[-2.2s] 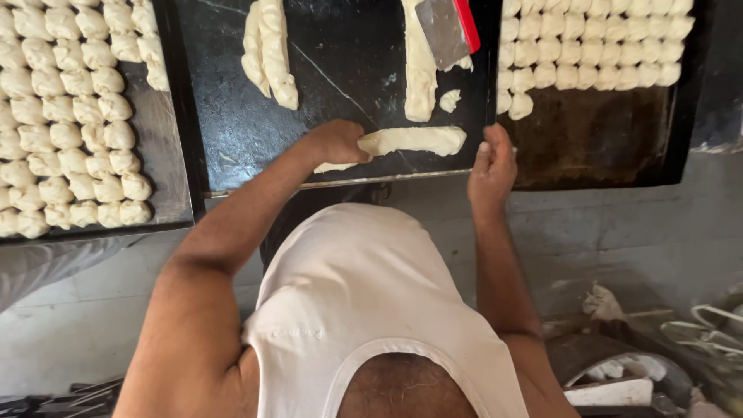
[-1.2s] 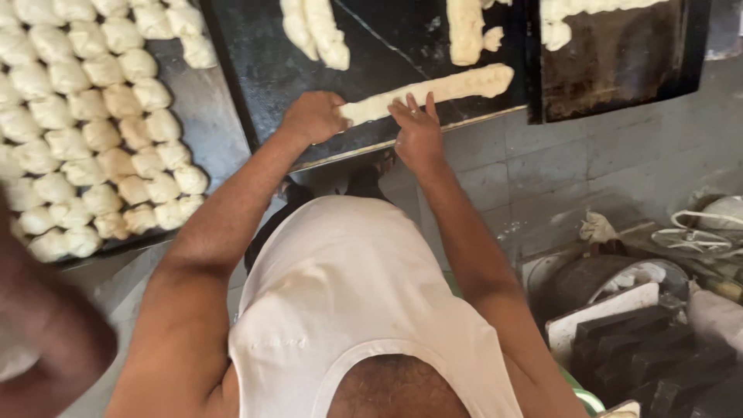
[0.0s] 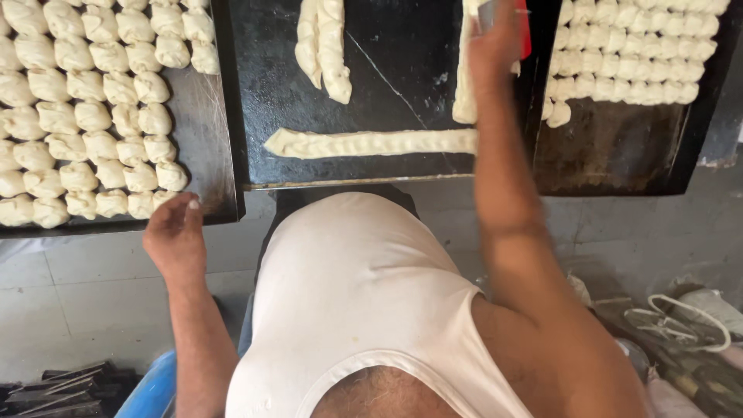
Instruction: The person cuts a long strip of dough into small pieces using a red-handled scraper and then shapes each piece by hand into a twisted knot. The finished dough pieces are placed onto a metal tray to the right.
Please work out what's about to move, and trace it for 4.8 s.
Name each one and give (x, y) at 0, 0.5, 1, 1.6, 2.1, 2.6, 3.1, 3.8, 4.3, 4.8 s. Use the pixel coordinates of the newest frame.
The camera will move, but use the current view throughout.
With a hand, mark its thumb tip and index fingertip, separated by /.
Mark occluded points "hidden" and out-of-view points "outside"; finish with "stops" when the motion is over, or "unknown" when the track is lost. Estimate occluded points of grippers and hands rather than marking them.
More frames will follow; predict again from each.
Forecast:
red-handled metal dough scraper: (505, 23) (427, 57) (356, 136) (411, 134) (486, 116) (583, 121) (600, 117) (451, 18) stops
small dough piece: hidden hidden (306, 128) (306, 128) (306, 128) (306, 128) (333, 131) (335, 159) (415, 134) (454, 128)
tiny dough scrap: (510, 96) (510, 96) (510, 96) (510, 96) (510, 96) (510, 96) (510, 96) (510, 96) (484, 106) hidden
left hand: (195, 201)/(192, 194) (202, 167)/(196, 158) (198, 162)/(193, 153) (265, 169)/(262, 161) (328, 157)/(321, 149) (355, 141)/(349, 134) (350, 139)/(337, 119) (335, 165)/(323, 153) (415, 138)/(409, 126) (451, 140)/(441, 111)
right hand: (470, 22)/outside (438, 56)/(449, 26) (369, 134)/(375, 106) (417, 130)/(422, 103) (485, 121)/(494, 97) (583, 112)/(605, 90) (599, 108)/(624, 89) (511, 55)/(510, 44) (497, 104)/(493, 97) (459, 125)/(464, 113)

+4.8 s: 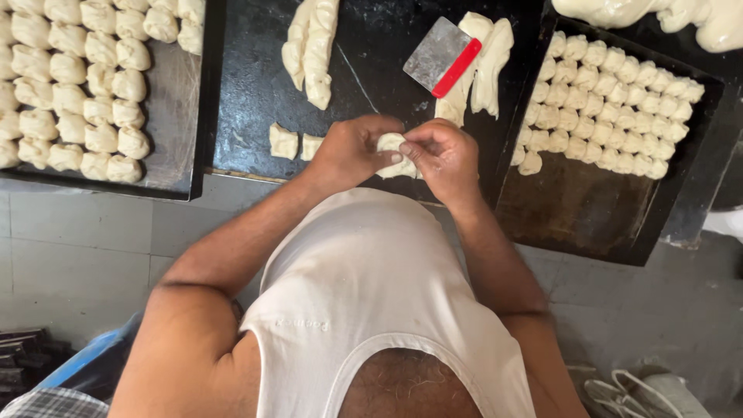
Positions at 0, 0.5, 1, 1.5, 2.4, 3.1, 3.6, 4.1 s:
small dough piece: (392, 147) (380, 135) (407, 133) (372, 127) (429, 138) (550, 164) (558, 159) (558, 159)
small dough piece: (283, 140) (283, 140) (283, 140) (283, 140) (283, 140) (283, 140) (275, 125) (303, 118)
tiny dough scrap: hidden hidden hidden (408, 108) (411, 112) (411, 112) (411, 112) (392, 114)
left hand: (392, 160)/(390, 130) (385, 146)/(394, 127) (390, 145)/(399, 116) (367, 145)/(374, 97) (402, 157)/(423, 145) (337, 126)/(338, 116) (287, 122)/(269, 100) (310, 118)/(299, 104)
right hand: (400, 146)/(406, 136) (388, 134)/(400, 97) (401, 129)/(406, 127) (403, 125)/(401, 116) (420, 153)/(430, 126) (576, 169)/(577, 171) (469, 138)/(475, 128) (394, 114)/(390, 103)

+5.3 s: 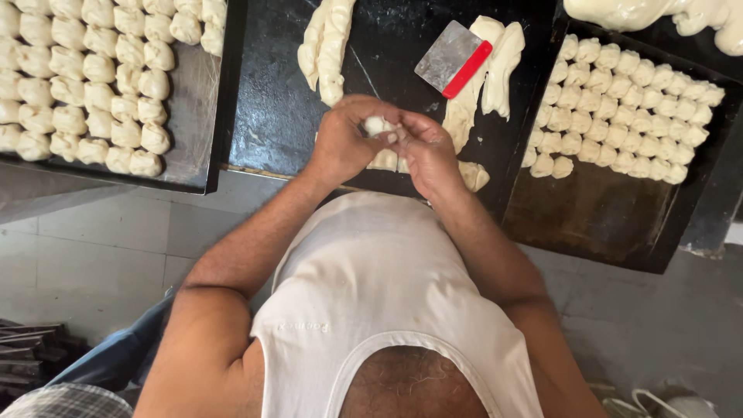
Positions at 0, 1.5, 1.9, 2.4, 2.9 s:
small dough piece: (378, 128) (443, 140) (583, 166) stops
small dough piece: (338, 149) (338, 149) (338, 149) (338, 149) (324, 142)
tiny dough scrap: hidden (474, 122) (474, 122) (474, 122) (418, 105)
left hand: (395, 134)/(392, 104) (440, 150)/(463, 133) (401, 132)/(413, 117) (296, 134)/(285, 122) (323, 142)/(314, 134)
right hand: (403, 128)/(393, 115) (463, 150)/(479, 136) (611, 177)/(645, 167) (618, 166)/(614, 165) (422, 123)/(417, 105)

